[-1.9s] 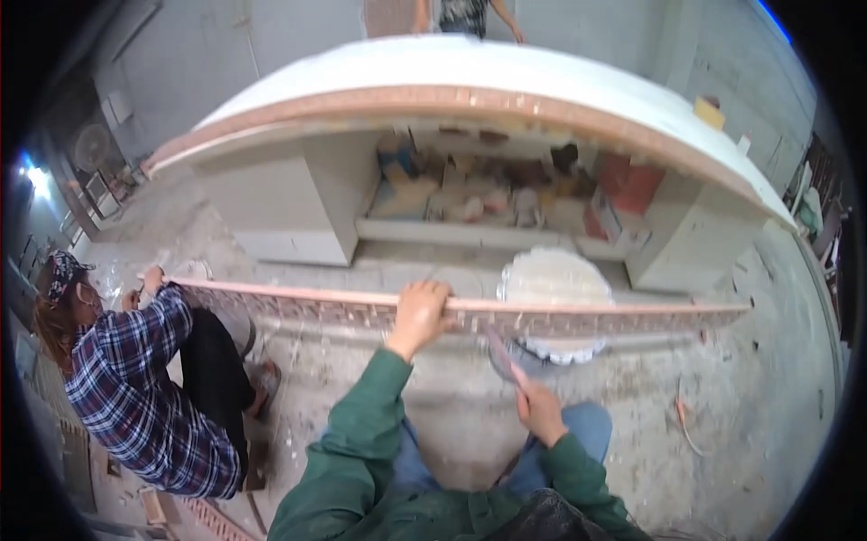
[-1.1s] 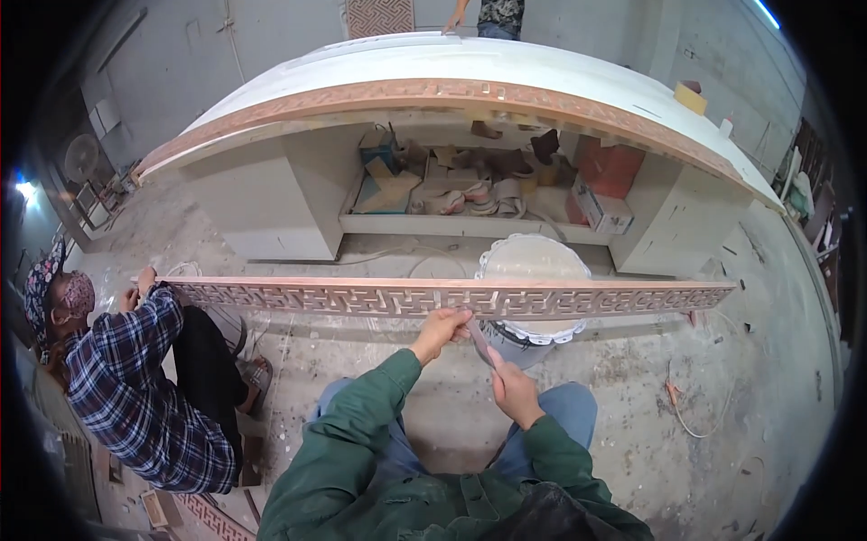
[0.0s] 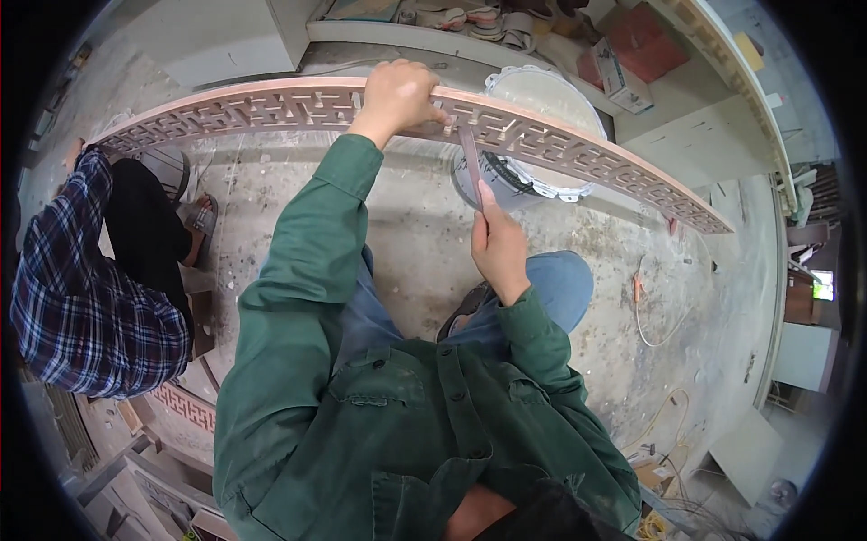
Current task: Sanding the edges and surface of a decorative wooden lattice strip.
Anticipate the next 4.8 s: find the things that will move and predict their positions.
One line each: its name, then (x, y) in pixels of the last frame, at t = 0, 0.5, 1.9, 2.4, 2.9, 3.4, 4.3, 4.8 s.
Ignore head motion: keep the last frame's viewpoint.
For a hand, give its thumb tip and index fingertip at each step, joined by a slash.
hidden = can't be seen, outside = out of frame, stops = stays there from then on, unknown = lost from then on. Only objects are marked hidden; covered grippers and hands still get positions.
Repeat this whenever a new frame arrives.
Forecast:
flat sanding stick: (473, 168) (475, 199) (486, 188) (475, 166) (474, 170) (473, 175) (468, 170) (466, 173)
left hand: (443, 119)/(424, 97) (442, 166)/(461, 136) (472, 144)/(459, 143) (447, 114)/(415, 96) stops
right hand: (481, 219)/(481, 183) (504, 246)/(485, 215) (500, 202)/(477, 198) (482, 169)/(460, 168) (483, 179)/(460, 178) (482, 193)/(460, 191) (477, 186)/(457, 190) (473, 189)/(454, 193)

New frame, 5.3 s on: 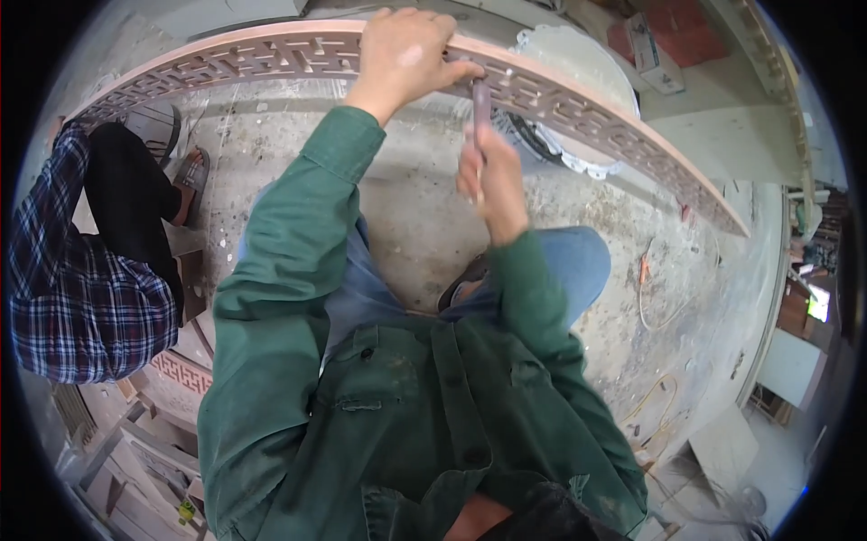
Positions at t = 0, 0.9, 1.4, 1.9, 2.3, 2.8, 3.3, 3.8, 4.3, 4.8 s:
flat sanding stick: (481, 124) (503, 128) (499, 124) (492, 114) (497, 117) (498, 112) (509, 153) (524, 144) (518, 137) (513, 125)
right hand: (486, 127)/(465, 132) (514, 139)/(489, 138) (508, 124)/(484, 128) (498, 107)/(477, 113) (500, 121)/(480, 125) (505, 106)/(484, 110) (521, 183)/(504, 186) (533, 155)/(510, 155) (525, 136)/(505, 139) (520, 121)/(500, 123)

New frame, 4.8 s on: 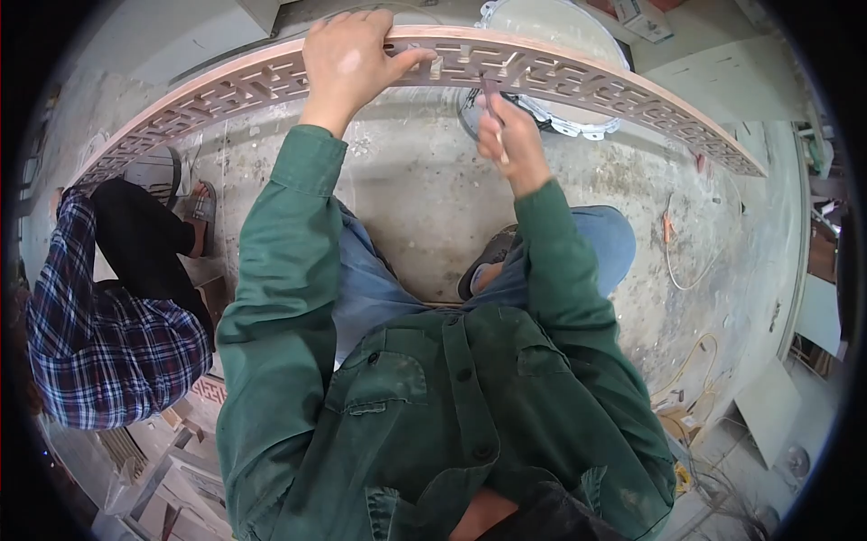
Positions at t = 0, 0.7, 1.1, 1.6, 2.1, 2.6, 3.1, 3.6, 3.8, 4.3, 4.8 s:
flat sanding stick: (490, 103) (467, 122) (483, 127) (465, 128) (481, 94) (486, 105) (475, 104) (478, 116) (498, 110) (502, 98) (490, 144)
left hand: (429, 57)/(381, 43) (432, 58)/(385, 43) (430, 62)/(386, 45) (431, 63)/(384, 50) (433, 63)/(386, 46) (432, 57)/(385, 42) (433, 63)/(386, 47) (422, 69)/(393, 46) (440, 65)/(408, 39) (439, 65)/(405, 36) (444, 76)/(411, 48)
right hand: (496, 98)/(477, 104) (470, 128)/(452, 137) (488, 135)/(470, 144) (466, 144)/(451, 155) (477, 96)/(475, 99) (487, 128)/(496, 91) (475, 129)/(481, 93) (484, 162)/(479, 118) (495, 134)/(497, 98) (499, 118)/(502, 82) (500, 168)/(497, 136)

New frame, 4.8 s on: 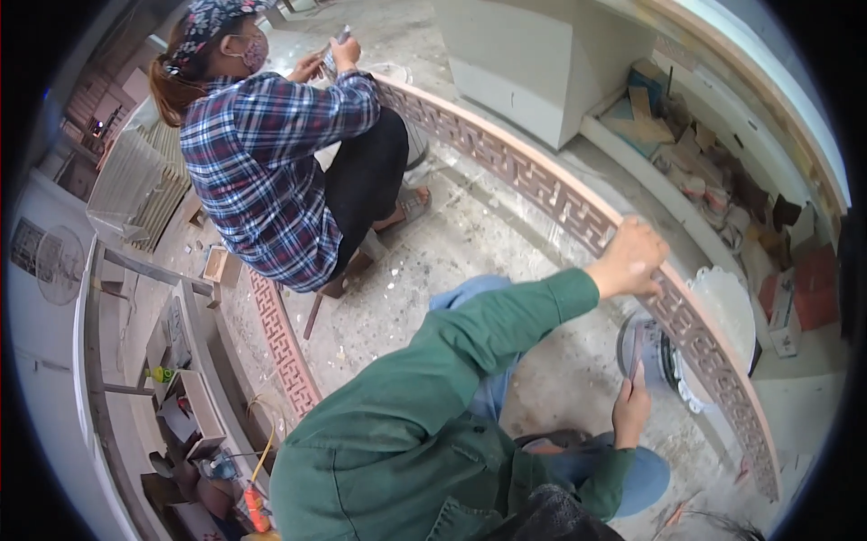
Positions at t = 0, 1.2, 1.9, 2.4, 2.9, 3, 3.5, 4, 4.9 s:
flat sanding stick: (635, 357) (667, 326) (650, 325) (648, 317) (657, 325) (655, 330) (661, 344) (664, 343) (648, 333)
left hand: (653, 293)/(652, 259) (651, 278)/(645, 248) stops
right hand: (628, 377)/(643, 355) (651, 351)/(672, 330) (634, 350)/(656, 327) (636, 341)/(659, 313) (643, 345)/(666, 323) (636, 358)/(662, 333) (641, 370)/(668, 348) (645, 364)/(667, 338) (634, 360)/(657, 335)

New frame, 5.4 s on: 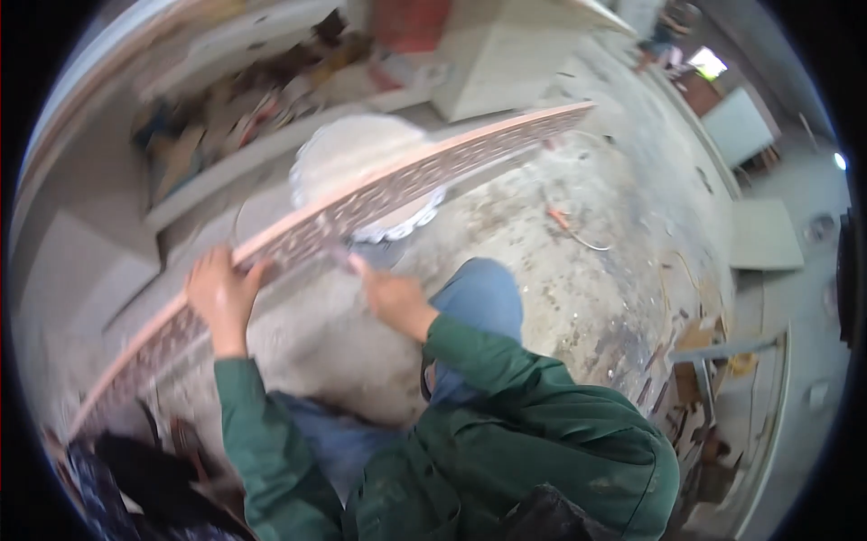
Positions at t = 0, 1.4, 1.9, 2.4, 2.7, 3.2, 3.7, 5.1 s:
long wooden lattice strip: (260, 260) (256, 263) (255, 260) (255, 259) (254, 260) (256, 259) (253, 262) (274, 248)
flat sanding stick: (347, 260) (357, 255) (355, 253) (355, 252) (331, 261) (337, 263) (415, 109) (374, 110)
left hand: (263, 265)/(230, 264) (273, 257)/(240, 256) (273, 255)/(239, 255) (273, 255)/(239, 254) (273, 255)/(239, 255) (273, 255)/(240, 252) (267, 257)/(235, 247) (343, 285)/(316, 239)
right hand: (368, 293)/(354, 256) (375, 281)/(358, 247) (368, 275)/(352, 241) (377, 273)/(360, 244) (355, 280)/(340, 253) (361, 289)/(349, 258) (425, 160)/(420, 119) (379, 134)/(379, 102)

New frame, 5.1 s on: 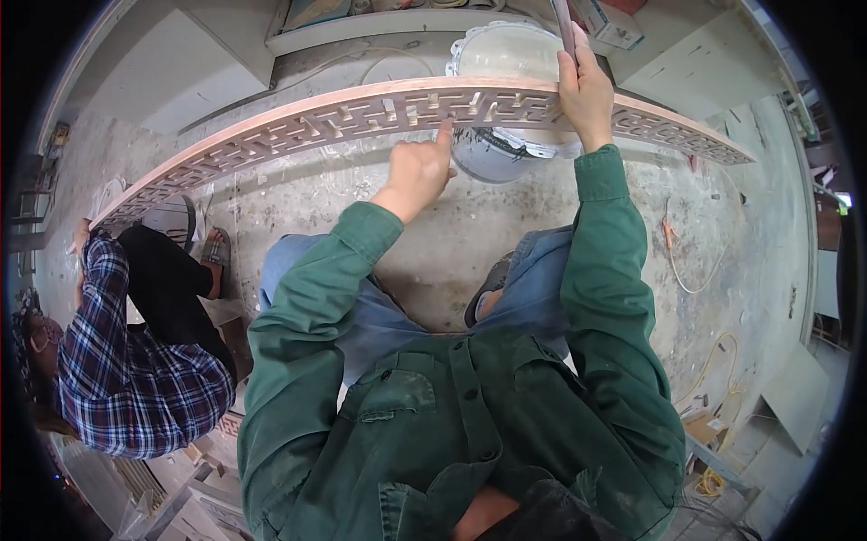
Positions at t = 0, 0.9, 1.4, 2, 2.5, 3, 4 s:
flat sanding stick: (565, 30) (575, 22) (463, 150) (477, 137) (463, 148) (461, 149) (453, 129)
left hand: (453, 174)/(449, 118) (412, 110)/(375, 97) (419, 108)/(374, 95) stops
right hand: (561, 53)/(573, 25) (578, 73)/(586, 39) (508, 185)/(489, 151) (481, 162)/(481, 130) (462, 178)/(471, 143) (458, 176)/(460, 146) (449, 136)/(451, 126)

